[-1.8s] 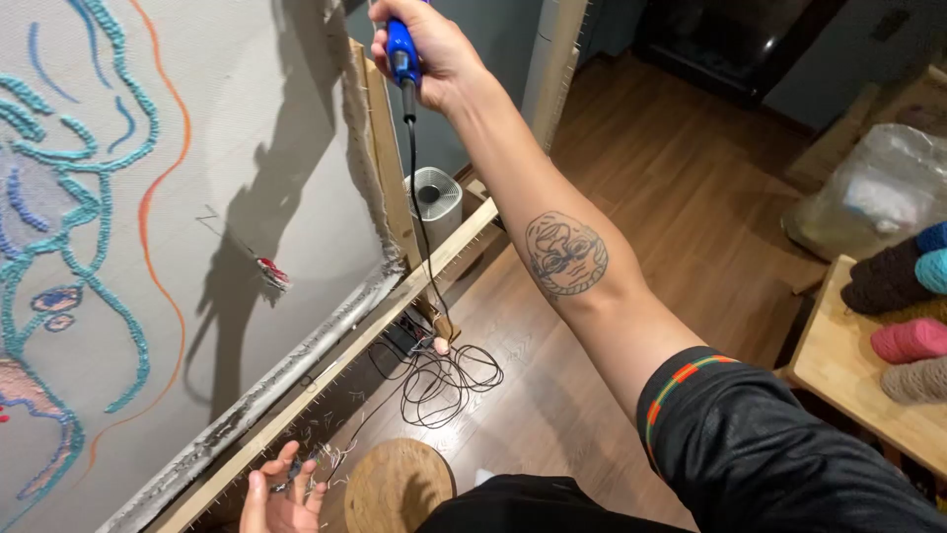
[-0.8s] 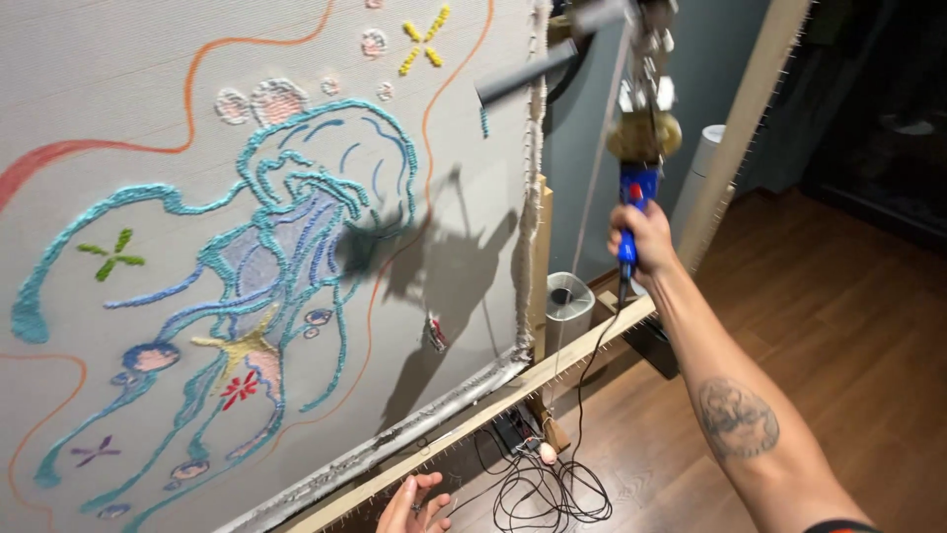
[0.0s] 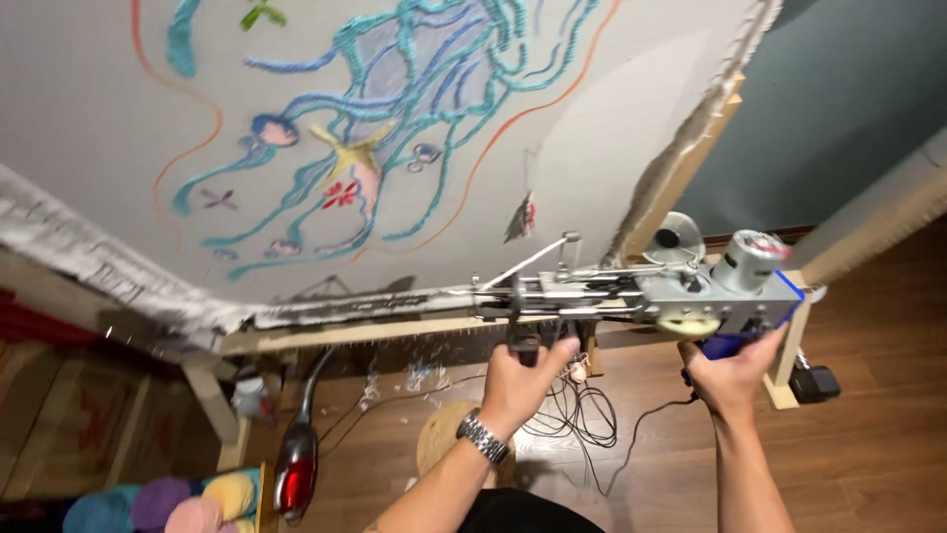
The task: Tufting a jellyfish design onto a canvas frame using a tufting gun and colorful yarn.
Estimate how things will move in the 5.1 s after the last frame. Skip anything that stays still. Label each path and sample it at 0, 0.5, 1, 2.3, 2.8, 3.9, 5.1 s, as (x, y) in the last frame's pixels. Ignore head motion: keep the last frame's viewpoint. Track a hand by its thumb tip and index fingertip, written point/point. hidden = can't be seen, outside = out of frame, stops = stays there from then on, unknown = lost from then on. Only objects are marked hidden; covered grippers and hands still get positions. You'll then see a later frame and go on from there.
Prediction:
silver tufting gun with blue handle: (673, 301) (621, 343) (566, 334) (576, 317) (516, 278) (503, 262) (479, 224)
left hand: (570, 345)/(539, 373) (478, 334)/(483, 330) (458, 328)/(455, 332) (467, 331)/(463, 345) (439, 296)/(442, 309) (426, 265)/(430, 284) (416, 213)/(422, 234)
right hand: (687, 338)/(765, 288) (638, 354)/(641, 312) (613, 399)/(603, 348) (593, 376)/(577, 371) (546, 327)/(556, 327) (513, 318)/(507, 312) (423, 284)/(425, 244)

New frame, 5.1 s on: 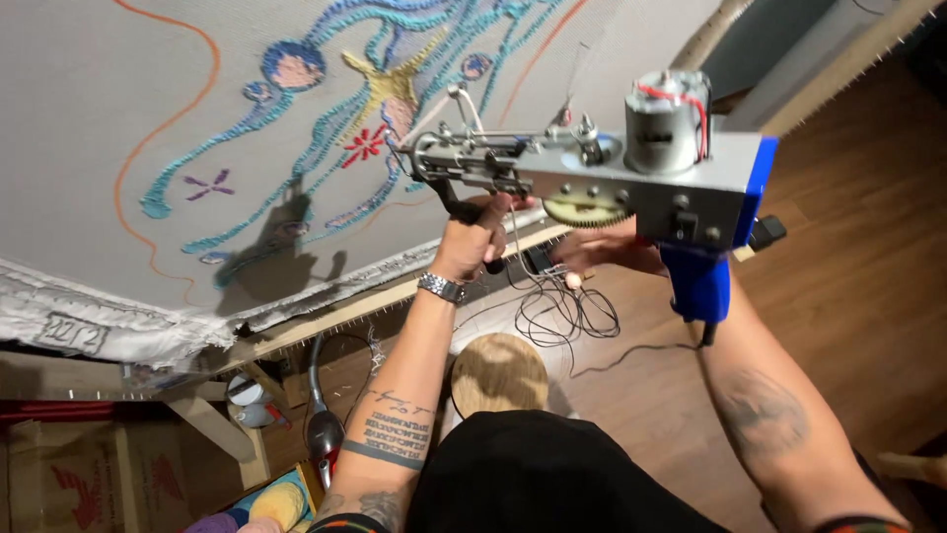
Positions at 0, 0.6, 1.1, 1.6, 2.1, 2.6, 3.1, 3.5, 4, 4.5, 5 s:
silver tufting gun with blue handle: (599, 181) (353, 107) (374, 114) (448, 143) (512, 154) (602, 204) (607, 221) (576, 213) (570, 219) stops
small ball of pink yarn: (573, 280) (577, 276) (601, 291) (632, 311) (675, 339) stops
left hand: (508, 188)/(510, 212) (310, 172)/(316, 176) (316, 170)/(327, 170) (379, 182)/(399, 192) (423, 187)/(446, 190) (509, 207)/(505, 206) (512, 204)/(510, 190) (503, 191)/(495, 186) (490, 192)/(483, 188) stops
right hand: (593, 272)/(545, 224) (806, 396)/(809, 396) unknown

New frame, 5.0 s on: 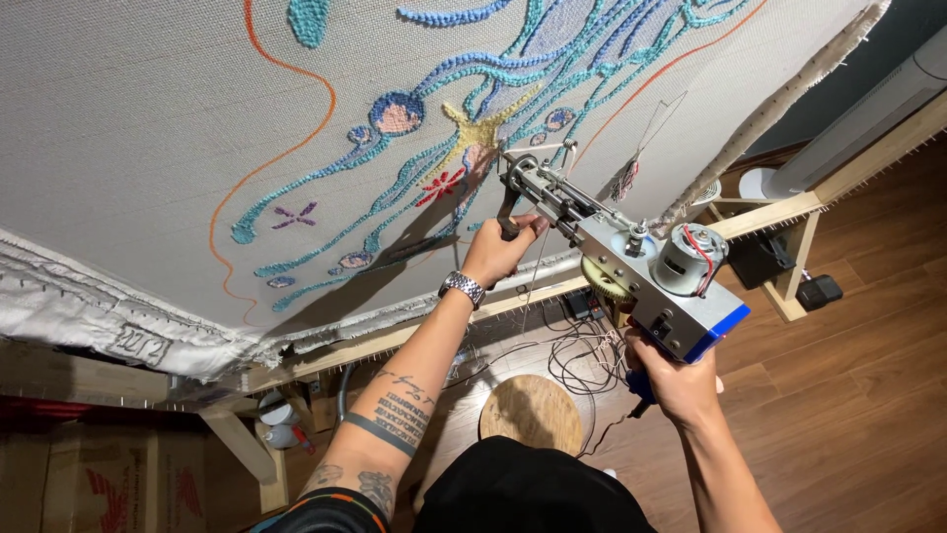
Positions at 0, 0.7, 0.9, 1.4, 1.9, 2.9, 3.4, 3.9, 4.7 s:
silver tufting gun with blue handle: (621, 259) (618, 254) (611, 243) (569, 236) (594, 242) (610, 249) (604, 250) (621, 261) (581, 231)
left hand: (543, 227)/(535, 222) (538, 220)/(531, 213) (531, 213)/(524, 209) (491, 191)/(473, 205) (490, 198)/(464, 225) (494, 222)/(470, 239) (495, 222)/(471, 239) (499, 229)/(478, 244) (474, 193)/(454, 208)
right hand: (636, 340)/(644, 331) (631, 338)/(640, 318) (622, 328)/(636, 301) (597, 319)/(616, 306) (598, 330)/(623, 300) (617, 326)/(626, 311) (613, 332)/(623, 315) (624, 335)/(634, 322) (586, 312)/(607, 296)

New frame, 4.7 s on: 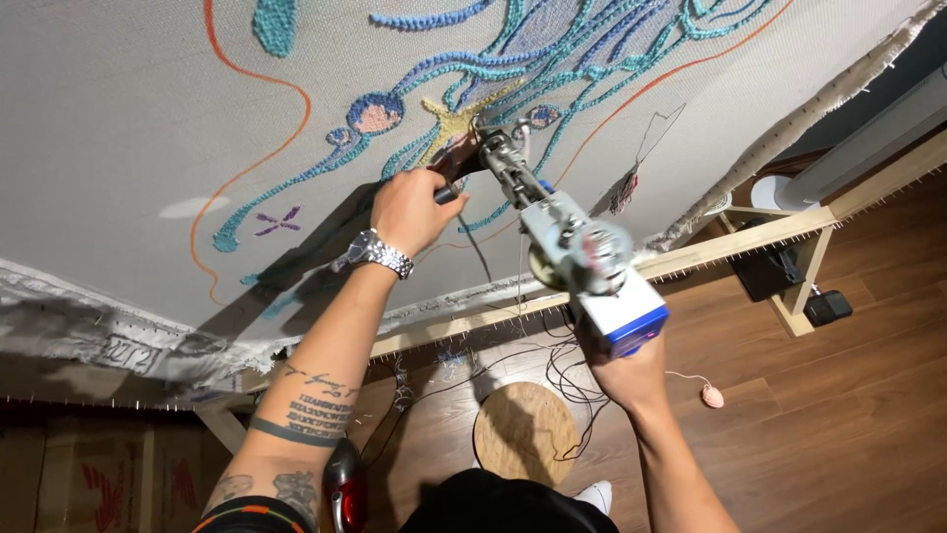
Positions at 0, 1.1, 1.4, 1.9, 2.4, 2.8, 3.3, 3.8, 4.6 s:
silver tufting gun with blue handle: (570, 247) (540, 241) (537, 239) (539, 241) (541, 240) (572, 248) (637, 266) (668, 266) (660, 274)
left hand: (463, 201)/(442, 216) (447, 183)/(424, 169) (443, 182)/(424, 165) (442, 177)/(424, 163) (442, 172)/(423, 155) (481, 195)/(464, 217) (557, 230)/(567, 229) (571, 232)/(581, 234) (558, 253)/(564, 262)
right hand: (570, 332)/(592, 317) (537, 332)/(551, 310) (536, 335)/(556, 307) (536, 336)/(552, 305) (539, 331)/(550, 308) (573, 338)/(584, 327) (636, 356)/(647, 336) (658, 354)/(670, 347) (655, 356)/(659, 338)

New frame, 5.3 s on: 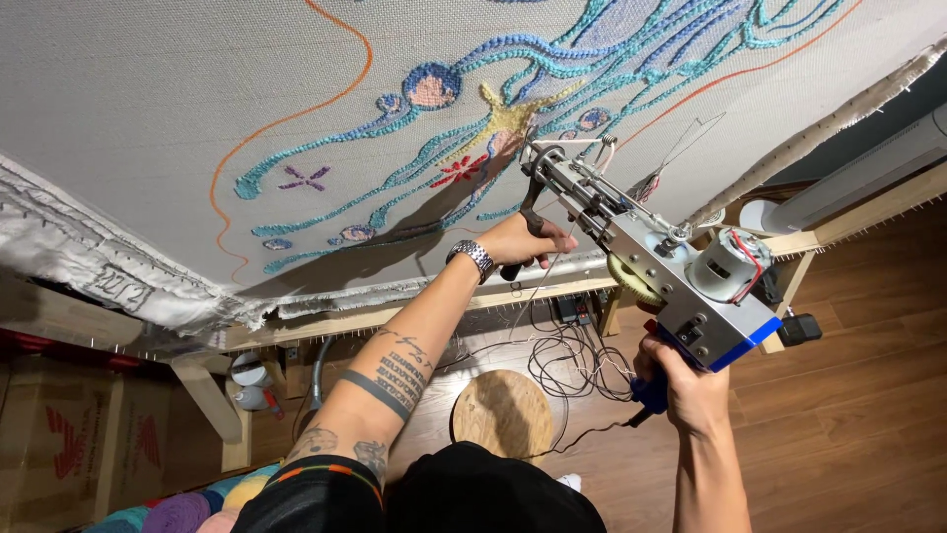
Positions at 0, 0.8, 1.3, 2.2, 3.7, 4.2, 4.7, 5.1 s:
silver tufting gun with blue handle: (656, 264) (594, 230) (573, 232) (577, 228) (671, 255) (714, 256) (659, 271) (650, 262)
left hand: (569, 247)/(568, 239) (534, 197)/(513, 204) (480, 167)/(450, 170) (480, 153)/(455, 170) (592, 211)/(589, 208) (611, 205)/(608, 194) (577, 242)/(583, 242) (571, 246)/(565, 254)
right hand: (641, 342)/(643, 333) (582, 319)/(614, 286) (564, 317)/(575, 299) (566, 318)/(572, 308) (652, 346)/(655, 344) (674, 346)/(682, 340) (653, 351)/(664, 337) (647, 345)/(654, 334)

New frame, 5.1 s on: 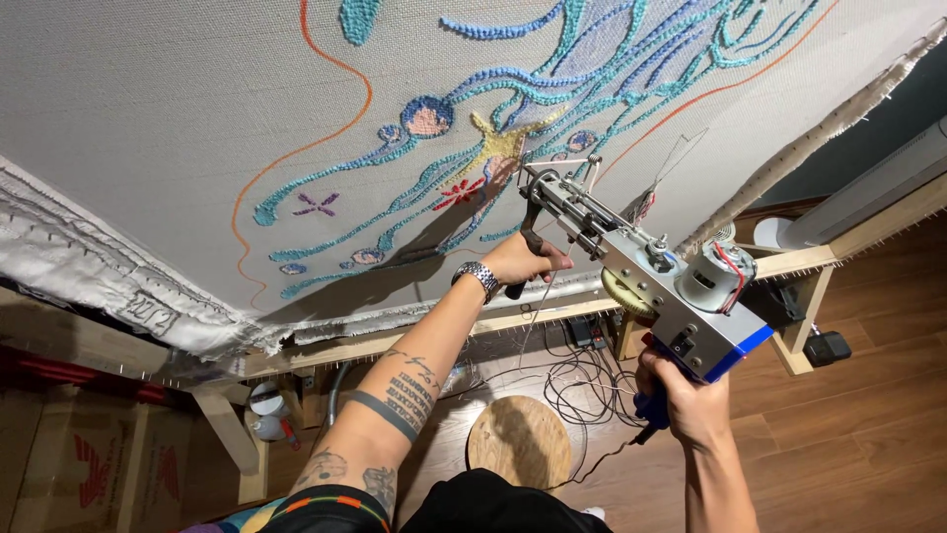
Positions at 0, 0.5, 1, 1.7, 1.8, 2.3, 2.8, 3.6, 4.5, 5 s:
silver tufting gun with blue handle: (648, 277) (647, 271) (648, 272) (672, 290) (669, 288) (650, 284) (650, 282) (578, 251) stops
left hand: (571, 263)/(566, 271) (571, 261)/(566, 267) (574, 261)/(568, 266) (521, 166)/(515, 173) (518, 170)/(517, 178) (528, 229)/(540, 242) (547, 241)/(566, 245) (499, 204)/(479, 218) (484, 183)/(452, 184) (481, 182)/(449, 179)
right hand: (648, 357)/(655, 346) (647, 350)/(653, 344) (646, 351)/(650, 338) (669, 369)/(674, 355) (666, 370)/(674, 357) (652, 363)/(665, 349) (648, 360)/(657, 352) (564, 341)/(601, 316) (568, 335)/(574, 327) (563, 337)/(567, 334)

